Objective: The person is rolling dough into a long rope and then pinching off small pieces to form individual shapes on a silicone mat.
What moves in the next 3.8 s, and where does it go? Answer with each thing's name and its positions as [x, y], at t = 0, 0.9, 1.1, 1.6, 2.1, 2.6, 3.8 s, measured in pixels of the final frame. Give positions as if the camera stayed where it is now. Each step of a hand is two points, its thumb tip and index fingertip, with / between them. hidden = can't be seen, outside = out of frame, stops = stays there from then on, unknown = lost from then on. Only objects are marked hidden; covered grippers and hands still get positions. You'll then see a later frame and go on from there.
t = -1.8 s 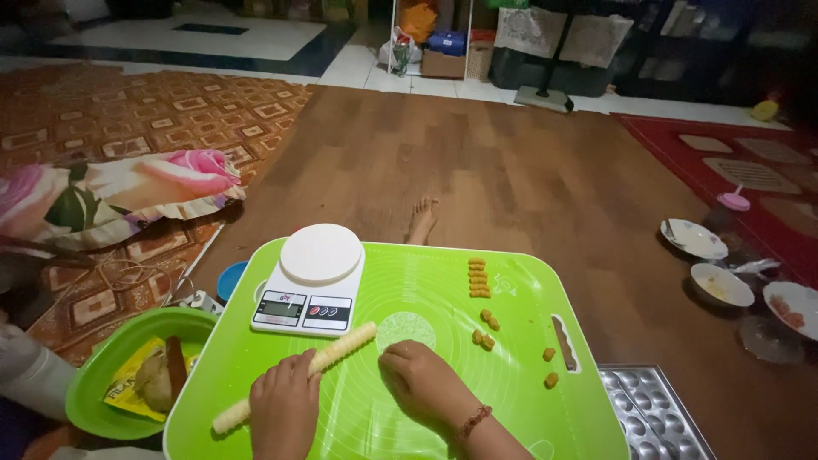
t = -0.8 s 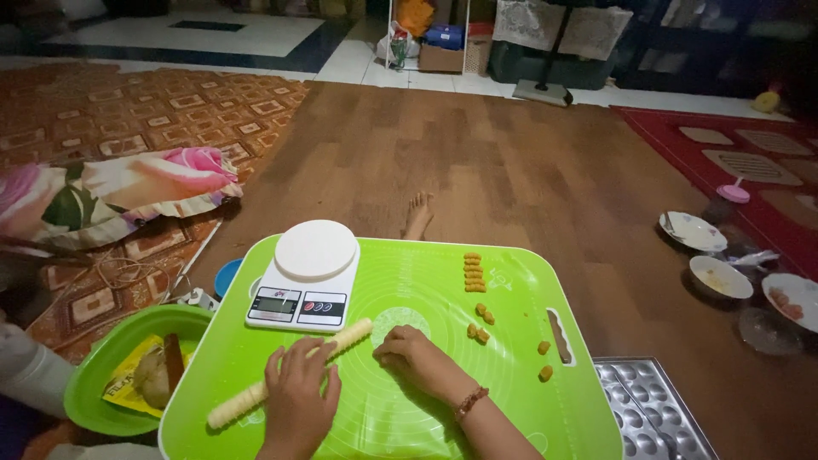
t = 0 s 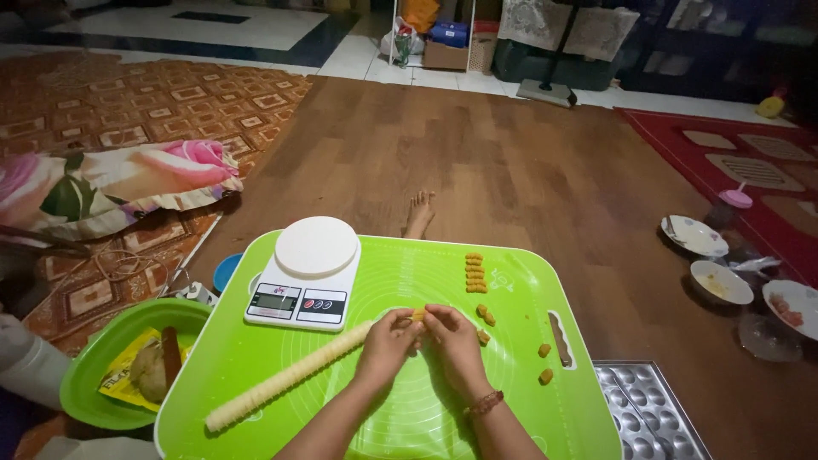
right hand: [427, 319]/[423, 309] [415, 326]/[412, 311] [417, 329]/[416, 311] [421, 324]/[422, 310] [412, 330]/[411, 309] [423, 327]/[420, 313] [429, 322]/[423, 315]

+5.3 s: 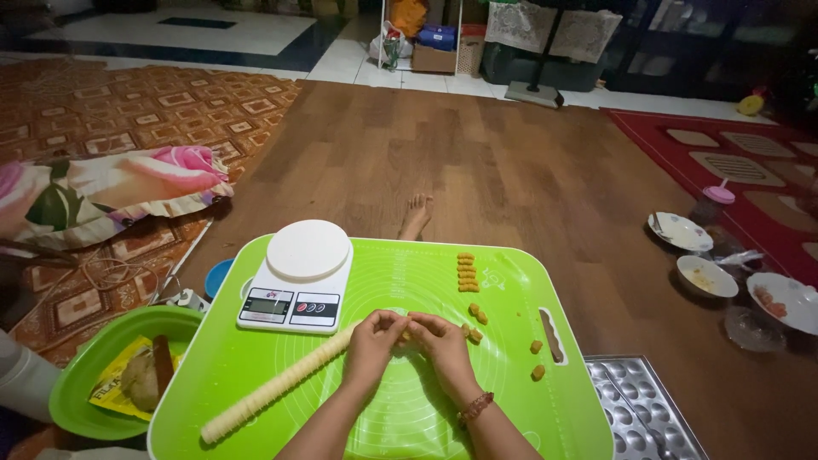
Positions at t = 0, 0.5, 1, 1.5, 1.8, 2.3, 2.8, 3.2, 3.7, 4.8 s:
small orange dough piece: [405, 332] [405, 328] [403, 329] [402, 329] [404, 321] [405, 323] [411, 317] [412, 318] hidden [471, 232]
left hand: [404, 323]/[406, 325] [407, 322]/[405, 320] [405, 319]/[405, 317] [403, 317]/[405, 310] [405, 323]/[409, 312] [406, 326]/[406, 314] [390, 312]/[404, 307] [406, 321]/[411, 307] [402, 311]/[387, 293] [407, 338]/[393, 309]
right hand: [413, 328]/[408, 317] [402, 339]/[406, 308] [402, 338]/[403, 313] [402, 337]/[400, 316] [408, 335]/[408, 312] [411, 334]/[410, 316] [417, 329]/[427, 296] [414, 330]/[428, 294] [409, 340]/[413, 302] [473, 242]/[469, 243]

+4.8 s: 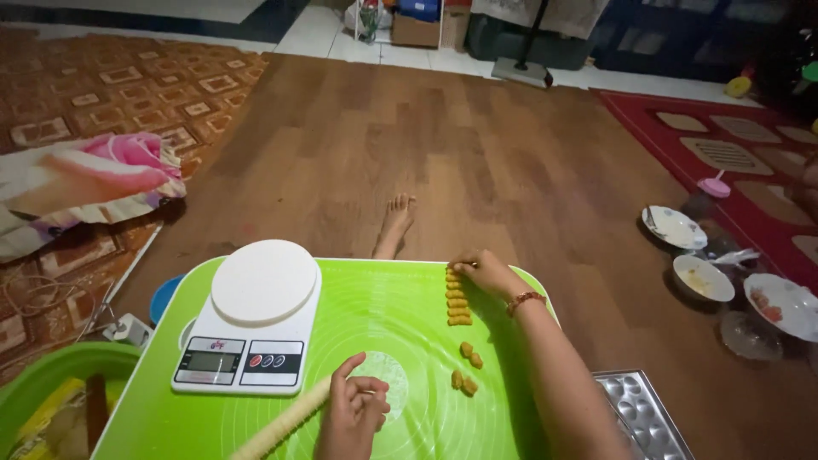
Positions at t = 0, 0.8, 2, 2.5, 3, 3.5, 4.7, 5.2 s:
left hand: [379, 399]/[363, 359] [383, 404]/[392, 387] outside/[342, 394] outside/[318, 389] outside/[318, 394] outside/[296, 384] [425, 415]/[418, 350] [437, 405]/[418, 339]
right hand: [458, 268]/[452, 269] [452, 421]/[448, 409] unknown

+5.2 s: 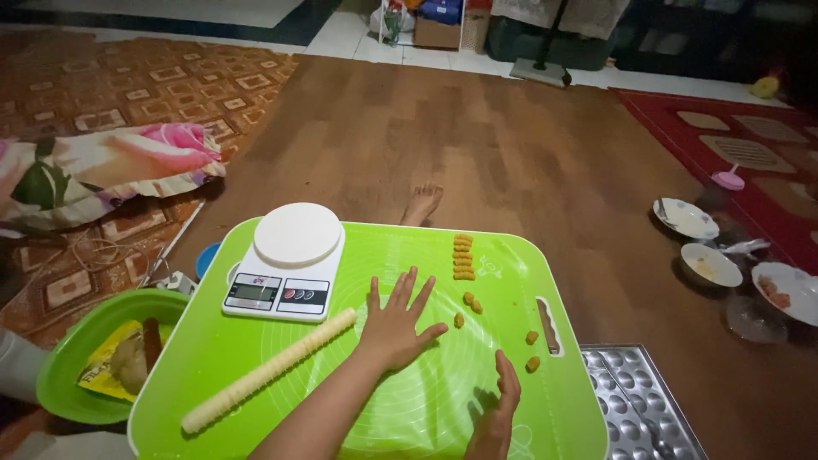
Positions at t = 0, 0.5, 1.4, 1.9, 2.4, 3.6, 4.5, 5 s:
cream ridged rolling pin: [271, 371] [271, 371] [271, 371] [262, 376] [297, 361] [331, 414] [279, 443] [256, 385]
left hand: [445, 329]/[430, 280] [447, 330]/[430, 280] [433, 315]/[417, 270] [287, 365]/[279, 346] [325, 357]/[321, 331] [374, 453]/[379, 410] [305, 437]/[307, 404] [285, 384]/[274, 350]
right hand: [501, 380]/[493, 356] [492, 406]/[491, 361] [478, 407]/[479, 365] [465, 399]/[460, 371] [429, 375]/[421, 356] [402, 402]/[397, 375] [438, 359]/[424, 344] [354, 377]/[352, 355]

